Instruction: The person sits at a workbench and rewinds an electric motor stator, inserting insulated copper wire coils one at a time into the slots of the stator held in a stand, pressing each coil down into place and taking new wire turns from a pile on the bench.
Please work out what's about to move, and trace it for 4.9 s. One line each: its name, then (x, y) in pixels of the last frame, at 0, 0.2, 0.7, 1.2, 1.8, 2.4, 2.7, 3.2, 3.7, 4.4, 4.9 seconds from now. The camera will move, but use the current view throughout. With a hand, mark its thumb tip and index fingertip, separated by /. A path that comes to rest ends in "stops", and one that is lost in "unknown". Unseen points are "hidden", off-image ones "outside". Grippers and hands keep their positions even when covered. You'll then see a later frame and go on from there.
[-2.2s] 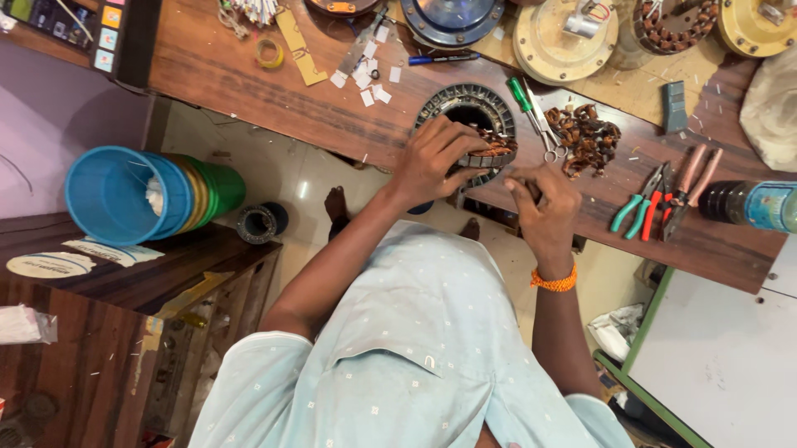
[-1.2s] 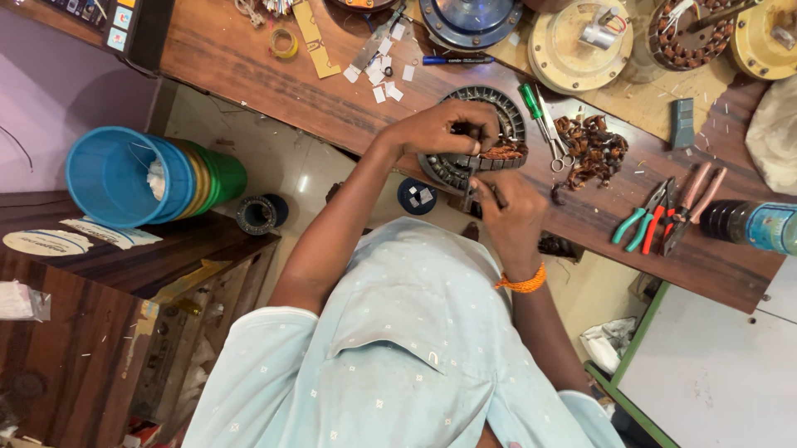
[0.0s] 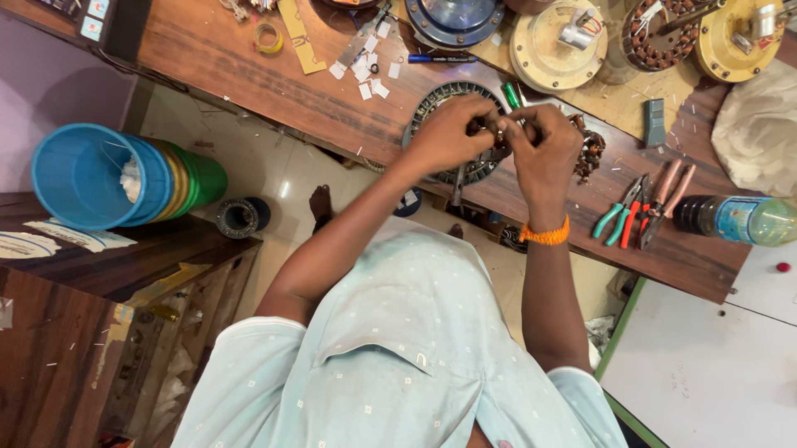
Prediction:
left hand: (490, 135)/(491, 123) (461, 145)/(467, 138) (478, 168)/(477, 138) (475, 166)/(477, 139) (469, 142)/(474, 136) (479, 172)/(472, 141) (475, 170)/(470, 145) (474, 166)/(469, 143) (474, 165)/(469, 140) (456, 144)/(465, 139) (479, 174)/(480, 142)
right hand: (502, 124)/(512, 120) (477, 161)/(486, 155) (482, 186)/(488, 183) (498, 137)/(502, 136) (483, 149)/(493, 145) (492, 181)/(497, 181) (497, 151)/(505, 152) (496, 145)/(505, 148) (491, 132)/(503, 134) (471, 164)/(483, 163) (499, 176)/(504, 174)

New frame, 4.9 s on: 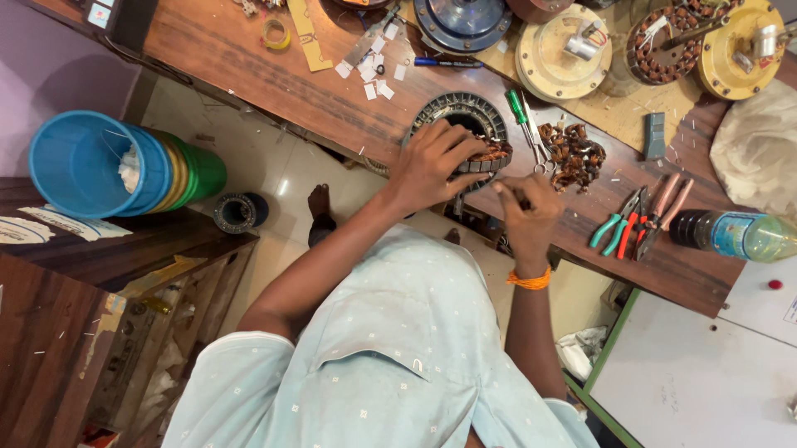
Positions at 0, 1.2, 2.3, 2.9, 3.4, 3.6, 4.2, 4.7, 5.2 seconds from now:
copper-wound stator with shaft: (473, 158) (470, 142) (468, 135) (468, 135) (468, 135) (468, 135) (468, 135) (472, 145) (473, 143)
blue and grey marker pen: (447, 63) (447, 63) (447, 63) (396, 41) (341, 17) (465, 200) (603, 272) (547, 214) (536, 186)
blue pen cap: (426, 62) (426, 62) (426, 62) (424, 118) (422, 167) (422, 188) (424, 159) (427, 134) (437, 139)
left hand: (478, 179)/(480, 148) (504, 134)/(497, 127) (385, 75)/(388, 82) (434, 60)/(438, 17) (356, 59)/(351, 30) (418, 188)/(428, 174) (387, 147)/(408, 131) (461, 169)/(464, 134) (469, 165)/(469, 141)
right hand: (497, 183)/(503, 181) (505, 123)/(511, 125) (473, 180)/(476, 182) (552, 210)/(542, 228) (499, 207)/(485, 198) (440, 214)/(437, 149) (585, 256)/(570, 227) (513, 202)/(531, 182) (488, 170)/(495, 162)

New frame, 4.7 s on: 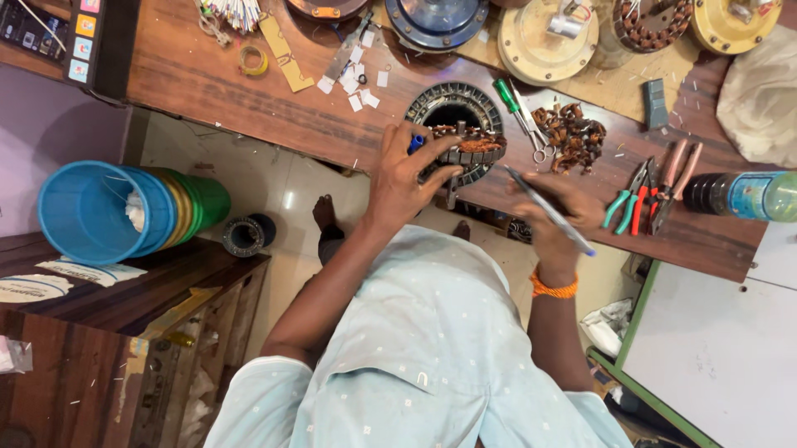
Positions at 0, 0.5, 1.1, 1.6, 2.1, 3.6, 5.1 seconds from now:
blue and grey marker pen: (549, 210) (535, 184) (532, 177) (539, 164) (535, 163) (460, 188) (401, 107)
blue pen cap: (416, 144) (428, 147) (428, 150) (429, 147) (426, 145) (420, 199) hidden
left hand: (456, 173)/(454, 139) (464, 168)/(461, 144) (469, 166)/(462, 144) (468, 164)/(463, 141) (468, 162)/(461, 139) (411, 168)/(418, 149) (399, 113)/(389, 103)
right hand: (514, 200)/(530, 177) (484, 170)/(490, 162) (486, 162)/(494, 158) (486, 157)/(493, 153) (485, 155)/(493, 149) (426, 199)/(420, 191) (444, 186)/(456, 171)

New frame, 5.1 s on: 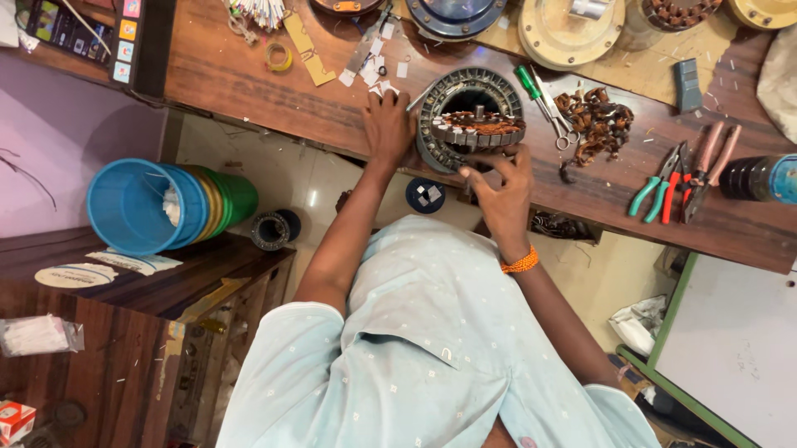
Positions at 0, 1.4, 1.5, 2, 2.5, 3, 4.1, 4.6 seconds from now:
copper-wound stator with shaft: (478, 129) (483, 123) (482, 124) (481, 137) (485, 138) stops
left hand: (418, 102)/(409, 93) (503, 124)/(490, 80) (497, 116)/(498, 103) (479, 129)/(481, 126) (484, 139)/(483, 128) (505, 156)/(490, 134) (479, 141)/(483, 134) (495, 160)/(495, 131)
right hand: (463, 172)/(475, 157) (498, 87)/(507, 83) (505, 90)/(520, 89) (482, 153)/(496, 143) (481, 170)/(482, 173) (527, 152)/(530, 147) (484, 163)/(493, 162) (518, 168)/(524, 164)

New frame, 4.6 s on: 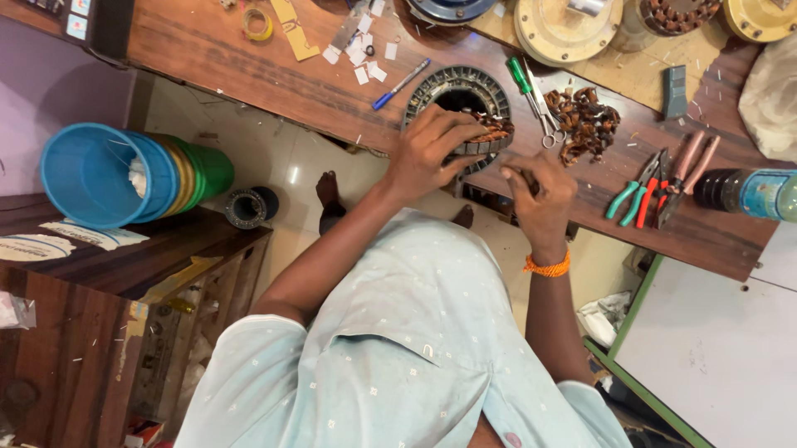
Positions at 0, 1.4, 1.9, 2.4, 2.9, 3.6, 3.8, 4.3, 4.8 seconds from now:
copper-wound stator with shaft: (473, 138) (472, 124) (480, 130) (476, 130) (477, 122) (474, 135) (478, 139) (475, 136) (475, 126)
left hand: (479, 157)/(482, 127) (472, 114)/(481, 109) (480, 153)/(472, 114) (481, 148)/(477, 117) (495, 111)/(492, 105) (470, 125)/(476, 117) (484, 163)/(495, 128) (485, 152)/(489, 124) (496, 126)/(495, 97)
right hand: (503, 167)/(508, 163) (487, 122)/(499, 120) (476, 160)/(482, 158) (508, 115)/(513, 114) (506, 93)/(519, 92) (462, 163)/(465, 164) (496, 167)/(500, 167) (507, 132)/(516, 135) (499, 111)/(513, 106)

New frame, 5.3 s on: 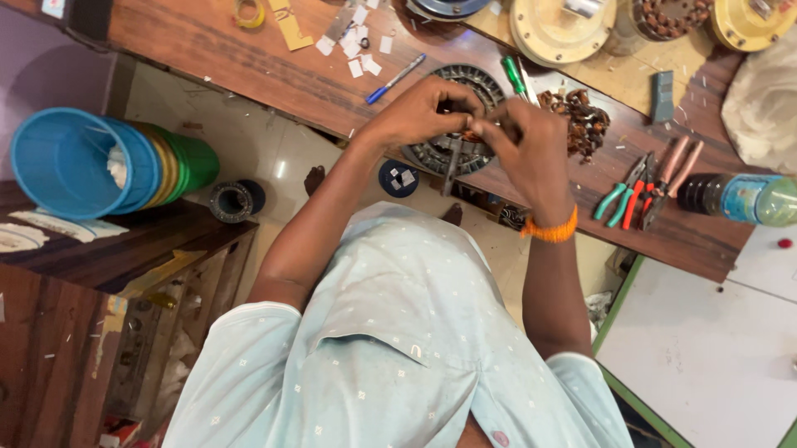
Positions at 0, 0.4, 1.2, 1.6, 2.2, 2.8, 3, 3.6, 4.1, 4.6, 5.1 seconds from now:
copper-wound stator with shaft: (461, 127) (469, 140) (473, 147) (474, 142) (474, 140) (471, 143) (472, 148) (478, 148) (471, 146) (462, 138) (469, 151)
left hand: (473, 123)/(477, 121) (466, 129)/(470, 127) (482, 167)/(481, 137) (480, 160)/(483, 131) (493, 148)/(485, 118) (465, 140)/(471, 133) (473, 148)/(477, 135) (487, 168)/(485, 141) (491, 154)/(480, 128) (477, 132)/(482, 124) (467, 142)/(471, 138)
right hand: (475, 121)/(490, 119) (468, 161)/(477, 167) (504, 166)/(509, 163) (501, 138)/(509, 136) (498, 115)/(504, 111) (471, 159)/(484, 159) (469, 171)/(475, 177) (505, 155)/(514, 154) (493, 127)/(501, 121) (477, 138)/(493, 134) (471, 173)/(474, 171)

